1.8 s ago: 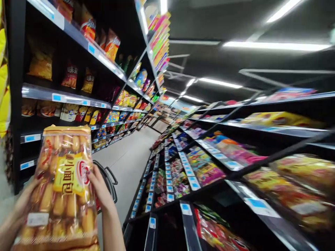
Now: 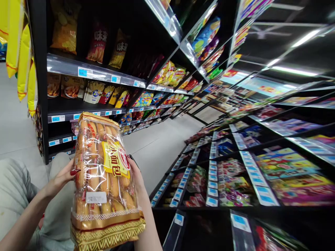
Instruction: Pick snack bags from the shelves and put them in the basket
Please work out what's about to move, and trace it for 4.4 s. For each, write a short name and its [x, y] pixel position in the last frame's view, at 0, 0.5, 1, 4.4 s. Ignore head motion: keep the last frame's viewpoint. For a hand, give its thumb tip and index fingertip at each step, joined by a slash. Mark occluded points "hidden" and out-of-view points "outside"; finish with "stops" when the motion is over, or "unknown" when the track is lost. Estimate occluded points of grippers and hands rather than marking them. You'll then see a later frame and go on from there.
clear and gold bag of bread rolls: [104, 180] [100, 180] [92, 174] [115, 159]
left hand: [75, 168]/[84, 154] [77, 171]/[83, 157] [77, 172]/[76, 157] unknown
right hand: [123, 156]/[117, 153] [126, 164]/[122, 156] [118, 183]/[123, 158] [64, 142]/[68, 142]

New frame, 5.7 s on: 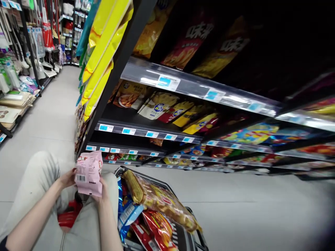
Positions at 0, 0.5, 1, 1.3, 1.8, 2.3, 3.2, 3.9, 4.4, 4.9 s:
small pink snack bag: [89, 174] [82, 167] [81, 169] [82, 169] [83, 168] [83, 168] [81, 170] [80, 175] stops
left hand: [80, 165]/[85, 169] [79, 162]/[80, 160] [75, 158]/[78, 159] [77, 160]/[79, 159] [79, 166]/[80, 160] [80, 167]/[80, 160] [78, 159]/[79, 160] [78, 160]/[80, 163] [80, 164]/[82, 167] [80, 165]/[81, 169]
right hand: [98, 174]/[89, 174] [90, 173]/[87, 167] [86, 173]/[85, 169] [84, 175]/[86, 168] [84, 180]/[88, 167] [84, 180]/[88, 168] [88, 173]/[85, 170] stops

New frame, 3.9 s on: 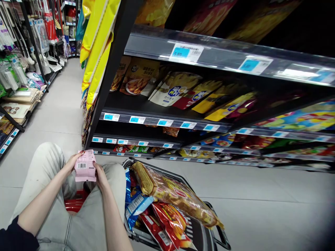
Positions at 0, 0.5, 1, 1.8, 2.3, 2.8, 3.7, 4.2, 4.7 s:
small pink snack bag: [85, 165] [87, 168] [86, 167] [86, 167] [86, 167] [86, 167] [86, 167] [86, 166] [83, 156]

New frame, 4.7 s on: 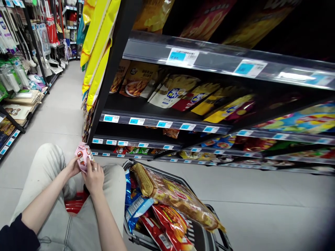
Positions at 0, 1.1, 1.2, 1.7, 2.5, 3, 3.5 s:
small pink snack bag: [84, 157] [88, 159] [87, 158] [87, 158] [89, 160] [87, 160] [89, 162]
left hand: [82, 153]/[87, 154] [79, 150]/[84, 151] [79, 150]/[84, 151] [81, 151]/[83, 151] [85, 154]/[88, 152] [87, 158]/[84, 150] [80, 151]/[81, 150]
right hand: [83, 168]/[86, 158] [95, 164]/[98, 159] [95, 163]/[98, 159] [94, 162]/[95, 159] [96, 160]/[91, 161] [95, 161]/[93, 162] [95, 165]/[92, 160]

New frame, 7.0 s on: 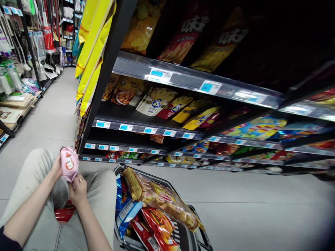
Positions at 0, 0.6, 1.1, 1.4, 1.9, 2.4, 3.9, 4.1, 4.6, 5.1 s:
small pink snack bag: [69, 164] [83, 163] [106, 154] [120, 140] [119, 139] stops
left hand: [66, 150]/[71, 149] [79, 160]/[75, 154] [81, 158]/[81, 156] [85, 167]/[84, 166] [82, 179]/[84, 174] [79, 184]/[79, 177] [78, 190]/[77, 183] [77, 190]/[77, 183] [77, 191]/[77, 183] [76, 186]/[75, 181]
right hand: [71, 180]/[69, 183] [85, 167]/[87, 165] [109, 158]/[107, 156] [122, 139]/[120, 140] [122, 140]/[120, 141] [99, 156]/[98, 157] [85, 185]/[86, 179] [84, 184]/[86, 179] [83, 184]/[85, 179] [77, 176]/[81, 176]

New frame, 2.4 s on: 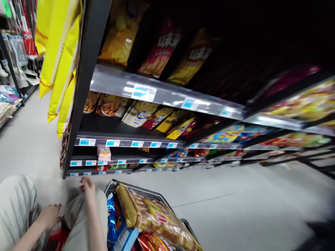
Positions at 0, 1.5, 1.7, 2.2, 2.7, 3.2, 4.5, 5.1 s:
light blue snack bag: [125, 238] [125, 238] [125, 238] [125, 238] [125, 238] [123, 239] [129, 248] [119, 229]
left hand: [59, 217]/[61, 205] [57, 227]/[58, 215] [57, 227]/[57, 214] [57, 227]/[57, 215] [55, 220]/[55, 212] [56, 217]/[56, 208] stops
right hand: [83, 177]/[82, 179] [67, 215]/[70, 206] [66, 215]/[69, 206] [65, 215]/[68, 206] [56, 208]/[62, 205] [118, 243]/[126, 247] outside [114, 236]/[122, 234]

